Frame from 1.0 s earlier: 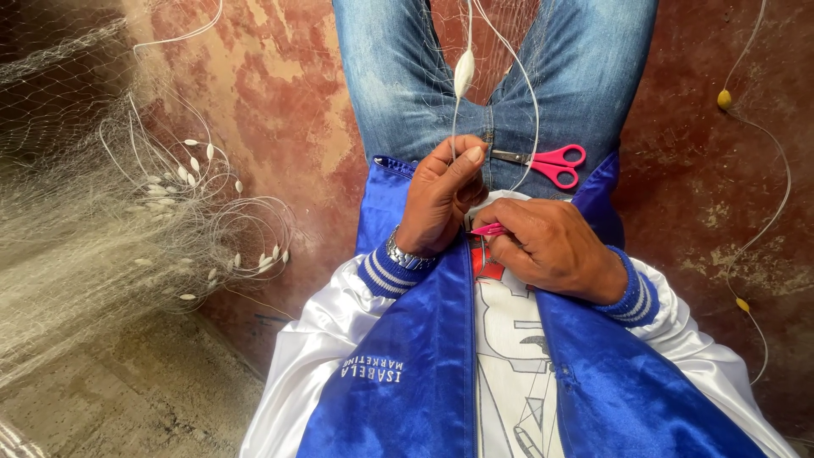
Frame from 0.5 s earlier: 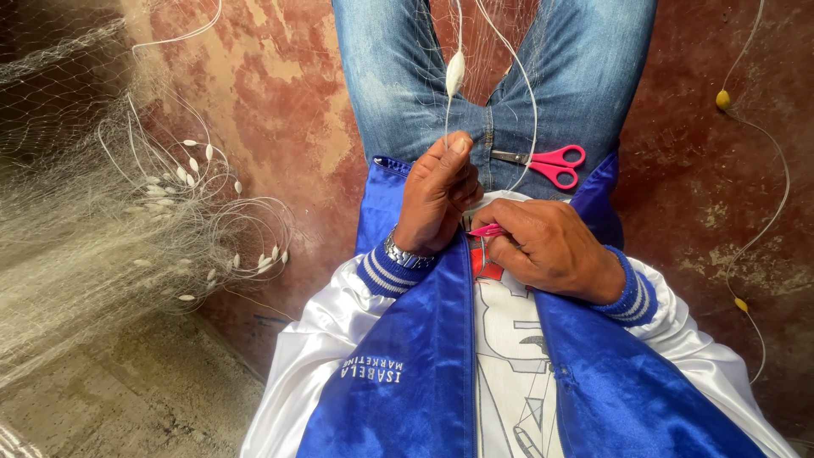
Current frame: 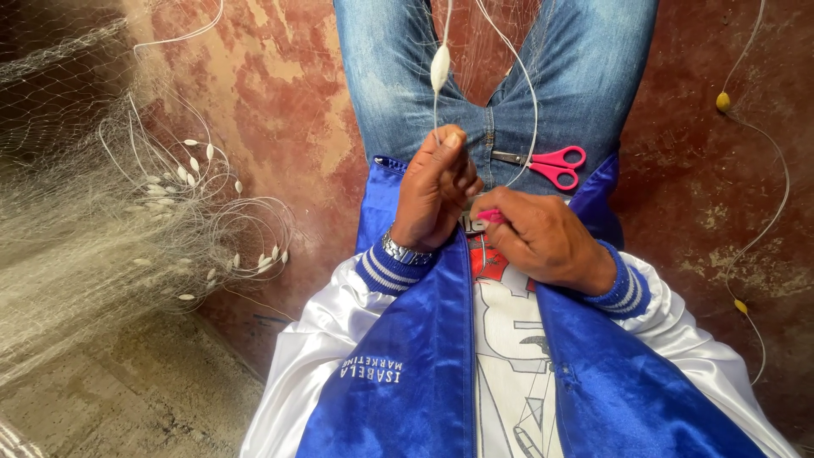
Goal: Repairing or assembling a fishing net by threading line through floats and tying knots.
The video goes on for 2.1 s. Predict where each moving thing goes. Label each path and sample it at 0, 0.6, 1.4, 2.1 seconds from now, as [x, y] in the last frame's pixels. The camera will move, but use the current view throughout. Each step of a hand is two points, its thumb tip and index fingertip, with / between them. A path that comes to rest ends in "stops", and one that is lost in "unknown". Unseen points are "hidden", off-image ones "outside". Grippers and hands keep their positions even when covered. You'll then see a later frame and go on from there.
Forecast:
pink netting needle: [491, 218] [563, 141] [520, 191] [497, 121]
white net line with oval float: [440, 71] [418, 66] [418, 32] [451, 56]
left hand: [456, 138]/[463, 138] [429, 125]/[443, 110] [436, 114]/[448, 107] [453, 139]/[466, 134]
right hand: [489, 218]/[471, 211] [559, 149]/[566, 134] [529, 184]/[516, 163] [498, 127]/[495, 111]

